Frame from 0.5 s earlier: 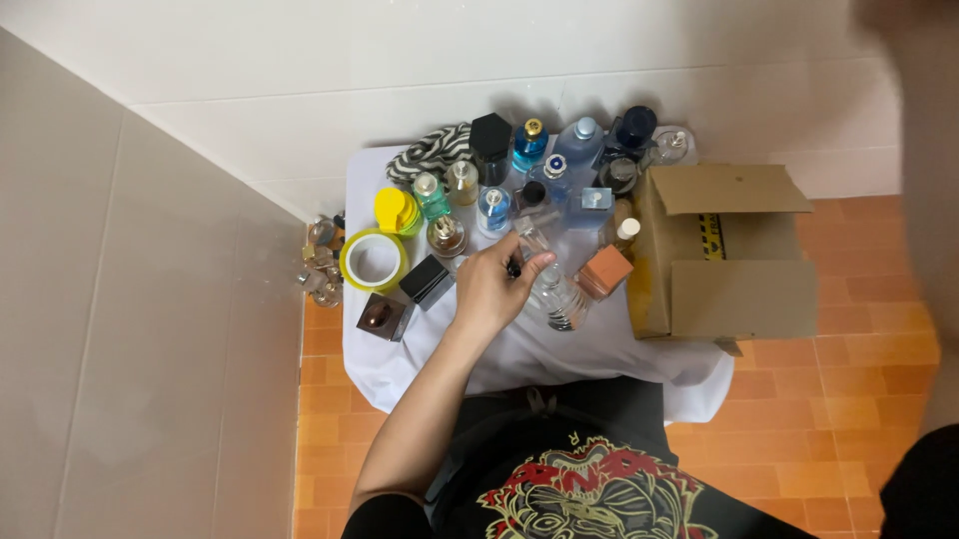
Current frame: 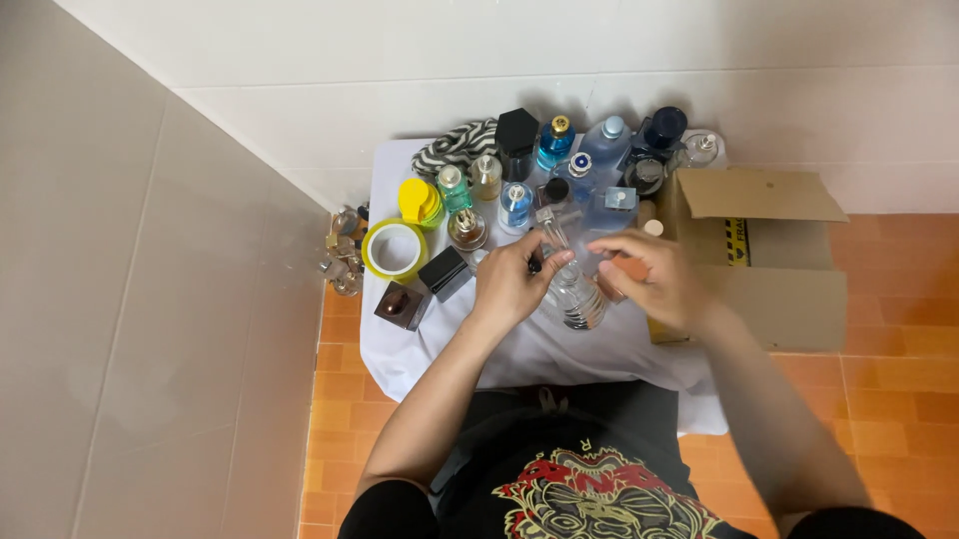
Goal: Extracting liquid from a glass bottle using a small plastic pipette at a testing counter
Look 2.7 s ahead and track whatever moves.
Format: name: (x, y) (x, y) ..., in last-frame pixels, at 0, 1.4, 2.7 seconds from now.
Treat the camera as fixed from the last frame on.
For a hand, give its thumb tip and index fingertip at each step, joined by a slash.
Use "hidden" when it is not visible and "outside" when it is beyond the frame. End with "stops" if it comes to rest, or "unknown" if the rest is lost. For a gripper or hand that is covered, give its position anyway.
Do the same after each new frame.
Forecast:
right hand: (600, 266)/(588, 247) (574, 275)/(574, 264) (604, 259)/(601, 242)

